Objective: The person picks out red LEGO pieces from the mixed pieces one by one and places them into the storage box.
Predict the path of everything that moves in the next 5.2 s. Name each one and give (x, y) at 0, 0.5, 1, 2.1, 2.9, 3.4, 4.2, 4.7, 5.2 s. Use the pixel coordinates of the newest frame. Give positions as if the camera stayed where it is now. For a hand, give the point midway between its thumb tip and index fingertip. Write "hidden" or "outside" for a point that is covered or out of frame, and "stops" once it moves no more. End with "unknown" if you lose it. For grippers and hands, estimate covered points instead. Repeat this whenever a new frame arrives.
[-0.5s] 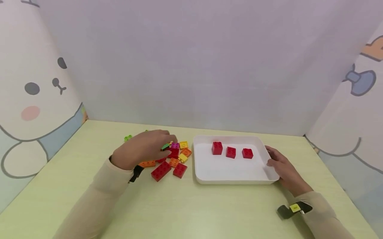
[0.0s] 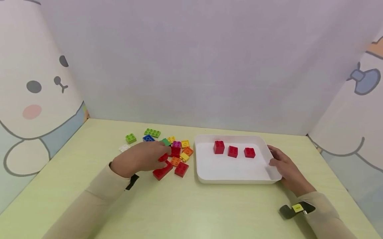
long red 2x4 LEGO brick: (163, 171) (168, 169) (163, 174) (195, 149) (214, 142) (224, 140) (246, 139) (254, 143) (251, 158)
left hand: (172, 162) (175, 169) (170, 172) (201, 153) (219, 146) (230, 142) (252, 141) (259, 144) (253, 160)

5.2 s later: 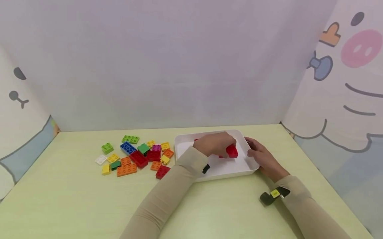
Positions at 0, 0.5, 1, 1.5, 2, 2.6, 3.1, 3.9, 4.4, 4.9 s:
left hand: (233, 153) (235, 158) (237, 157) (240, 140) (226, 142) (209, 143) (192, 148) (175, 158) (172, 171) (171, 175)

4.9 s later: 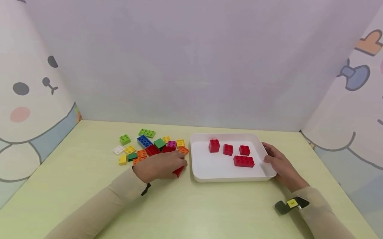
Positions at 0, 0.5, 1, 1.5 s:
small red square LEGO brick: (178, 171) (179, 172) (181, 154) (187, 145)
left hand: (185, 173) (186, 175) (190, 157) (195, 148)

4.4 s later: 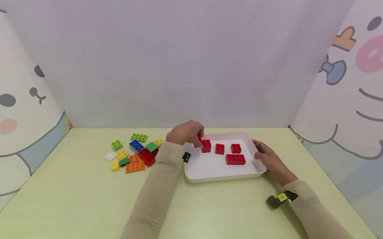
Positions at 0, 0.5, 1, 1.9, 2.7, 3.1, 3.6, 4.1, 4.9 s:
small red square LEGO brick: (199, 140) (196, 148) (196, 150) stops
left hand: (205, 143) (201, 148) (201, 150) (202, 151) (203, 148) (207, 133) (203, 131) (192, 131) (169, 134)

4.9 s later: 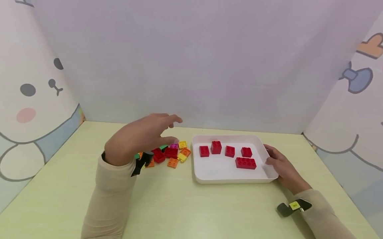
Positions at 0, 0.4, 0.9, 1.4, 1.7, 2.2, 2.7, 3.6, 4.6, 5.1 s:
long red 2x4 LEGO brick: (158, 155) (158, 155) (158, 155) (158, 155) (158, 157) (158, 158) (159, 158) (188, 138) (228, 136) (244, 135)
left hand: (182, 135) (174, 139) (172, 144) (166, 158) (163, 159) (163, 160) (163, 162) (193, 143) (231, 138) (238, 139)

